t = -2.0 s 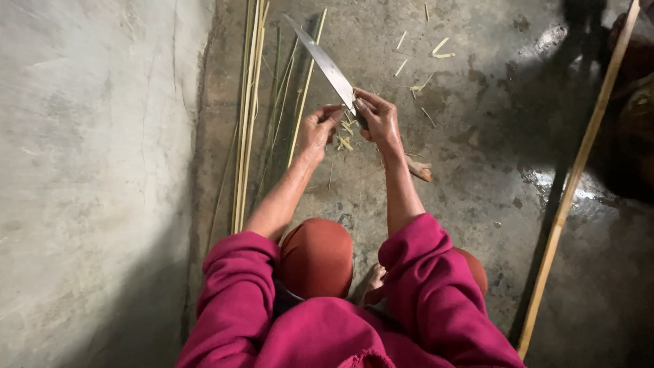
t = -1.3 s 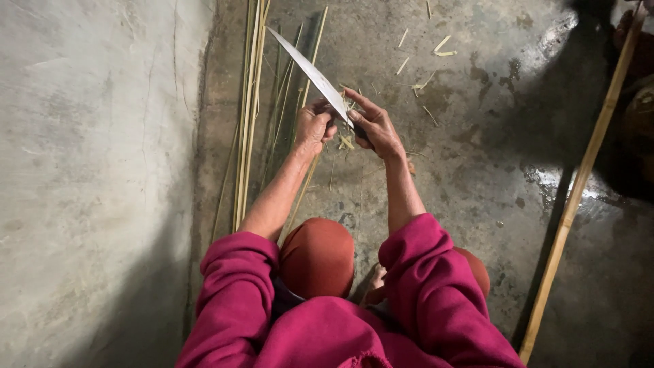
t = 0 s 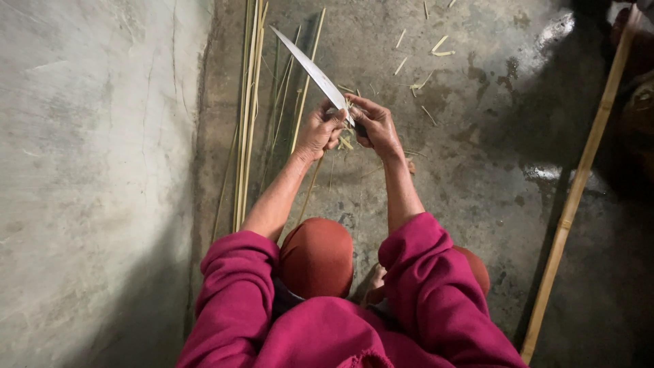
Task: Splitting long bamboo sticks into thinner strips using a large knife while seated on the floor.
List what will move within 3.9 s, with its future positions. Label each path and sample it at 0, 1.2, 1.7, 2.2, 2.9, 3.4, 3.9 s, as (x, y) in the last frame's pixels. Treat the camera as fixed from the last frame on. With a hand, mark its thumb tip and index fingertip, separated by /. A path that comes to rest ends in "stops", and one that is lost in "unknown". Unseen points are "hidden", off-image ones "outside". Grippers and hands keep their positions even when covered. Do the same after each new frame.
large knife with wooden handle: (342, 106) (366, 108) (351, 105) (346, 103) (358, 108) stops
thin bamboo strip: (320, 162) (309, 165) (319, 140) (325, 135) (320, 140) (312, 140) (313, 140)
left hand: (346, 109)/(342, 104) (334, 104)/(337, 109) (338, 111)/(342, 112) (344, 117)/(347, 116) (344, 123)/(337, 115) (324, 123)/(322, 115) (322, 111)/(320, 106)
right hand: (354, 110)/(351, 97) (375, 107)/(370, 109) (356, 117)/(358, 104) (357, 103)/(356, 102) (352, 114)/(365, 110) stops

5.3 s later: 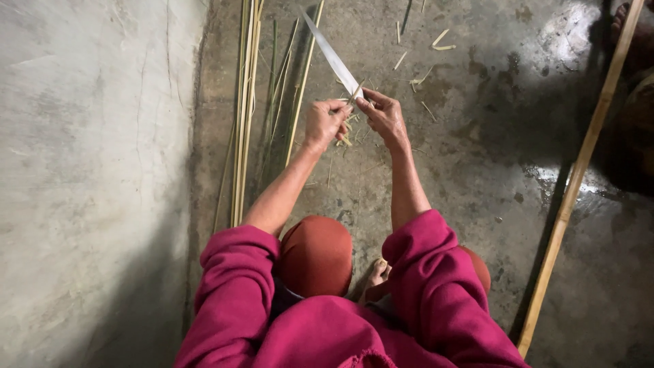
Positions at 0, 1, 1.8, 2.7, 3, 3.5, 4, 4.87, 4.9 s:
large knife with wooden handle: (355, 91) (354, 93) (356, 98) (360, 101) (355, 104) (355, 102) (355, 104) (362, 140) (361, 142)
thin bamboo strip: (325, 131) (327, 133) (327, 133) (330, 134) (328, 139) (324, 141) (318, 142) (332, 141) (332, 141)
left hand: (347, 108)/(349, 108) (352, 112)/(353, 114) (354, 117)/(353, 123) (355, 117)/(352, 124) (350, 121)/(349, 127) (348, 118)/(349, 123) (346, 115)/(348, 121) (356, 114)/(355, 116) (356, 112)/(355, 114)
right hand: (358, 100)/(362, 90) (355, 102)/(361, 94) (356, 104)/(356, 104) (358, 106)/(357, 108) (355, 108)/(355, 116) (355, 107)/(352, 114) (356, 105)/(353, 113) (364, 140)/(366, 134) (363, 144)/(366, 138)

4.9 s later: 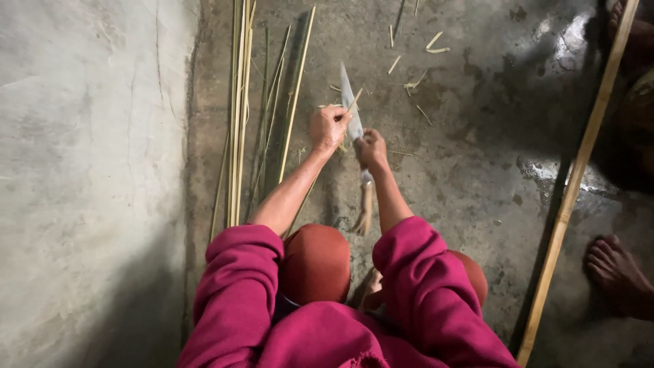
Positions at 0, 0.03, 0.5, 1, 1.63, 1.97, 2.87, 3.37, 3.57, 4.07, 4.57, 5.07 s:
large knife with wooden handle: (358, 141) (357, 143) (355, 164) (355, 162) (355, 162) (355, 162) (344, 91) (347, 97) (348, 98) (349, 99) (345, 100) (345, 106)
left hand: (350, 116)/(350, 118) (350, 114)/(349, 116) (355, 103)/(356, 104) (356, 108)/(356, 108) (352, 108)/(349, 114) (344, 103)/(343, 105) (343, 110)/(341, 109) (346, 115)/(344, 115) (348, 116)/(345, 118) (346, 118)/(351, 124) (338, 118)/(344, 123) (344, 124)/(347, 131)
right hand: (360, 141)/(362, 135) (360, 145)/(362, 139) (367, 156)/(366, 158) (368, 77)/(370, 77) (365, 81)/(369, 81) (373, 151)/(375, 146) (354, 102)/(353, 85) (345, 108)/(351, 87) (349, 108)/(354, 88) (349, 108)/(351, 89) (346, 108)/(348, 93) (346, 115)/(346, 96)

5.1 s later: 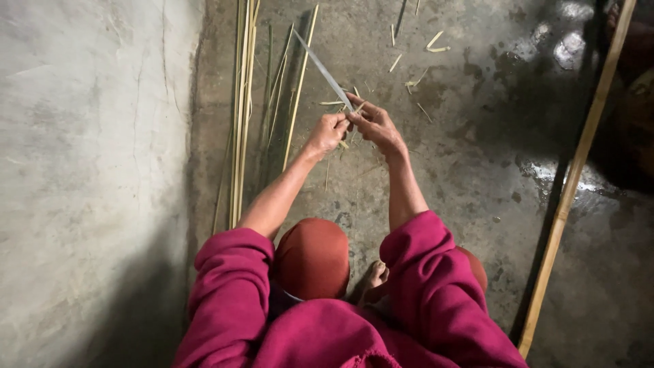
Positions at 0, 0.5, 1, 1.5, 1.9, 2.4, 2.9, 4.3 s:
large knife with wooden handle: (348, 105) (350, 103) (347, 106) (347, 102) (351, 105) (350, 103) (351, 106) (357, 163)
left hand: (346, 124)/(349, 131) (342, 120)/(346, 126) (343, 125)/(346, 133) (339, 123)/(343, 129) (347, 123)/(348, 131) (342, 122)/(347, 128) (344, 123)/(349, 132) (349, 104)/(349, 117)
right hand: (348, 115)/(349, 96) (349, 109)/(352, 96) (347, 116)/(348, 99) (347, 112)/(349, 98) (351, 114)/(351, 96) (352, 111)/(353, 99) (351, 114)/(352, 101) (375, 90)/(369, 88)

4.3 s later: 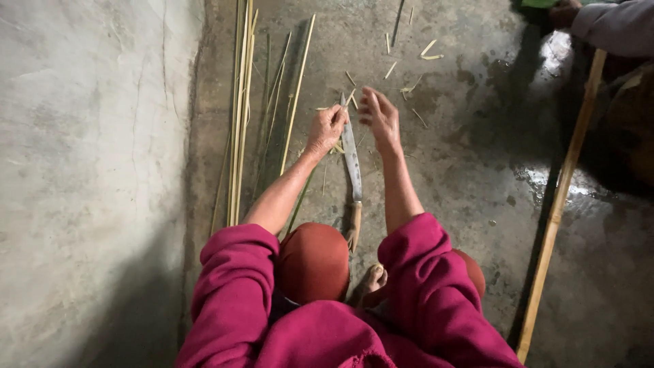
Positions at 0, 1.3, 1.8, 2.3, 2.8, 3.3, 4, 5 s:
left hand: (344, 111)/(344, 123) (339, 117)/(342, 120) (335, 113)/(340, 122) (335, 116)/(341, 124) (333, 117)/(339, 120) (334, 115)/(337, 121) (331, 118)/(336, 126) (334, 122)/(338, 127)
right hand: (369, 96)/(363, 94) (357, 99)/(358, 100) (348, 102)/(351, 105) (354, 100)/(355, 103) (355, 105)/(355, 108) (353, 102)/(357, 104) (336, 112)/(345, 111) (342, 111)/(353, 110)

